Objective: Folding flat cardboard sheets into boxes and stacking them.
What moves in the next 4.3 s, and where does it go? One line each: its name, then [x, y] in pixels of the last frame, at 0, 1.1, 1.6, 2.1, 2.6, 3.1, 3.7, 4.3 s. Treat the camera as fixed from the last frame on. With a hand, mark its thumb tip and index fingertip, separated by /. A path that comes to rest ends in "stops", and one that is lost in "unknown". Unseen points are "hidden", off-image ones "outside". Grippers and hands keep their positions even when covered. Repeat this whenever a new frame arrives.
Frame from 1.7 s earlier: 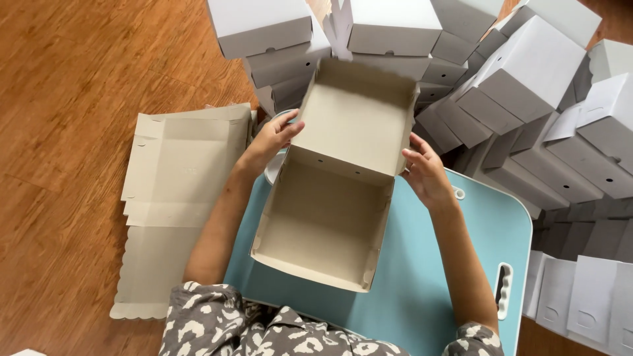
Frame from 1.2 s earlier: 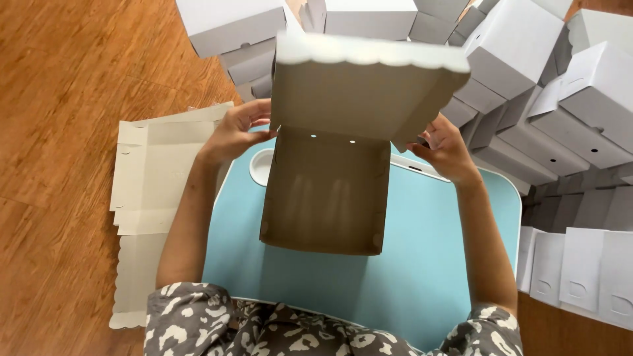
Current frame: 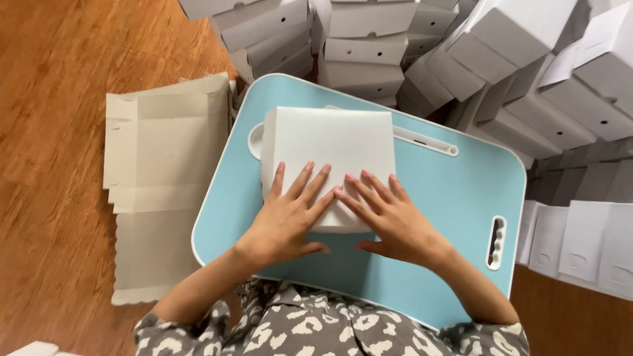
white cardboard box: [331, 168] [347, 170] [348, 168] [363, 162] [366, 155] [371, 154] [369, 160] [371, 213]
left hand: [328, 247]/[339, 191] [301, 210]/[285, 179] [300, 209]/[282, 178] [317, 217]/[298, 184] [323, 220]/[297, 177] [364, 157]/[364, 120] [364, 143]/[370, 111] [367, 146]/[357, 147]
right hand: [355, 246]/[339, 197] [379, 226]/[361, 210] [389, 229]/[359, 209] [325, 224]/[316, 205] [320, 227]/[314, 202] [387, 145]/[408, 105] [395, 142]/[396, 106] [385, 151]/[385, 149]

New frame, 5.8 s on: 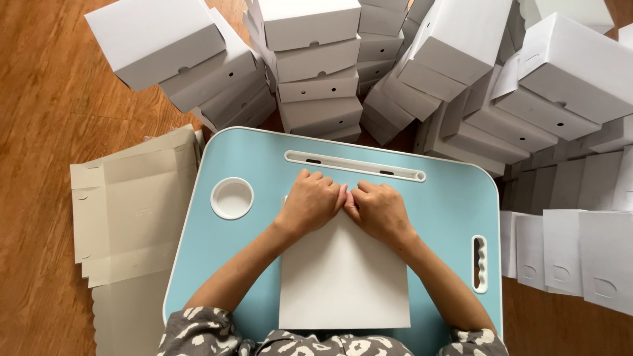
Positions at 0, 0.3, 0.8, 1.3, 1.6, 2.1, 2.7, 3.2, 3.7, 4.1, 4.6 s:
white cardboard box: [344, 262] [345, 264] [349, 286] [353, 301] [353, 298] [361, 298] [453, 309] outside [514, 336] [491, 305] [534, 321]
left hand: [344, 188]/[331, 198] [345, 192]/[323, 204] [348, 219]/[322, 225] [342, 238]/[319, 242] [330, 228]/[315, 238] [308, 302]/[297, 251] [420, 325]/[419, 245] outside [496, 313]/[522, 285] [469, 292]/[487, 287] outside
right hand: [352, 196]/[363, 206] [348, 198]/[363, 210] [350, 227]/[372, 230] [364, 243]/[383, 241] [370, 232]/[388, 244] [424, 295]/[416, 257] outside/[518, 314] outside outside [510, 334]/[537, 351] outside

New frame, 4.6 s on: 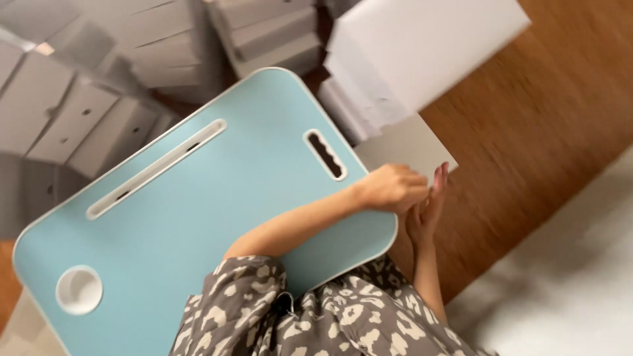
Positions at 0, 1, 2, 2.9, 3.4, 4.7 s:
flat cardboard box sheet: [25, 334] [25, 334] [25, 334] outside outside [133, 282]
left hand: [422, 200]/[417, 195] outside outside outside outside outside
right hand: [418, 191]/[440, 168] outside outside outside outside [201, 151]/[205, 152]

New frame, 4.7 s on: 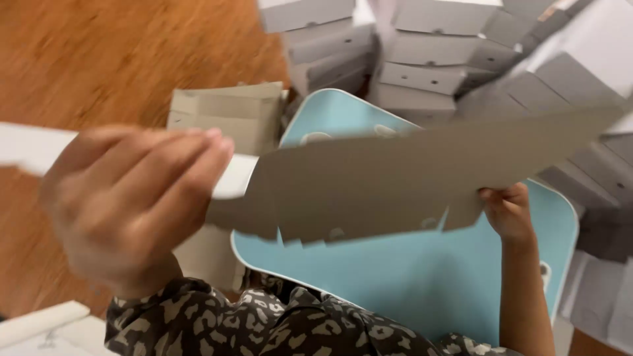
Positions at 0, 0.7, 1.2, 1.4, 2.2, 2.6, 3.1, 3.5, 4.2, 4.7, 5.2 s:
flat cardboard box sheet: [331, 183] [347, 169] [346, 155] [342, 156] [340, 161] [344, 157] [344, 155] [341, 157] stops
left hand: [220, 151]/[230, 148] [364, 174]/[375, 135] [420, 229]/[439, 196] [419, 228]/[439, 195] [426, 234]/[448, 196] [425, 233]/[438, 220] [423, 231]/[441, 225] [419, 230]/[434, 225] stops
right hand: [484, 191]/[483, 194] [459, 215]/[482, 190] [449, 256]/[444, 221] [453, 230]/[449, 217] [464, 200]/[469, 190] [448, 217]/[461, 199] [448, 222]/[498, 192] [443, 221]/[445, 225] [448, 218]/[439, 235] [457, 218]/[442, 236] [461, 218]/[445, 236]

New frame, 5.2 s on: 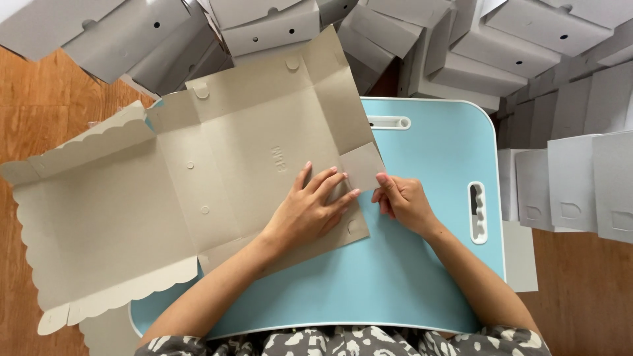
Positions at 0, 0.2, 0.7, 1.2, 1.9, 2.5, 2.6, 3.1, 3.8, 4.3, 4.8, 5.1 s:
flat cardboard box sheet: [204, 186] [204, 186] [205, 186] [208, 187] [208, 188] [208, 188] [211, 190] [216, 199] [217, 197] [221, 195] [213, 206] [208, 205]
left hand: [345, 209]/[355, 197] [343, 206]/[352, 193] [339, 197]/[350, 181] [341, 203]/[353, 189] [349, 210]/[358, 203] [350, 218]/[364, 204] [358, 228]/[367, 210] [368, 261]/[376, 231] [370, 247]/[373, 203] [349, 208]/[348, 146] [343, 179]/[347, 143] [334, 168]/[342, 140]
right hand: [381, 176]/[375, 200] [371, 184]/[371, 202] [355, 192]/[376, 207] [367, 189]/[373, 214] [375, 185]/[377, 210] [410, 164]/[400, 181] [426, 148]/[407, 152] [364, 134]/[382, 87] [383, 119]/[377, 123] [369, 138]/[361, 131] [365, 157]/[357, 140] [360, 161]/[356, 145]

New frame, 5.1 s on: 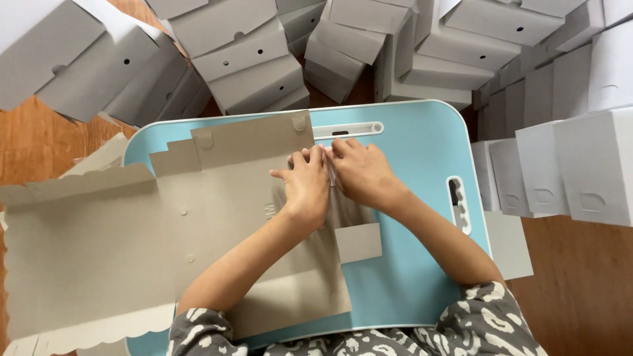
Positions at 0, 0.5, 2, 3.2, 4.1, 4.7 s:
left hand: [314, 183]/[319, 155] [313, 180]/[310, 161] [321, 213]/[321, 194] [253, 163]/[252, 156] [267, 182]/[263, 173] [265, 178]/[265, 178]
right hand: [342, 172]/[336, 157] [343, 172]/[335, 153] [327, 135]/[318, 150] [273, 191]/[265, 176] [282, 175]/[286, 173] [301, 183]/[302, 183]

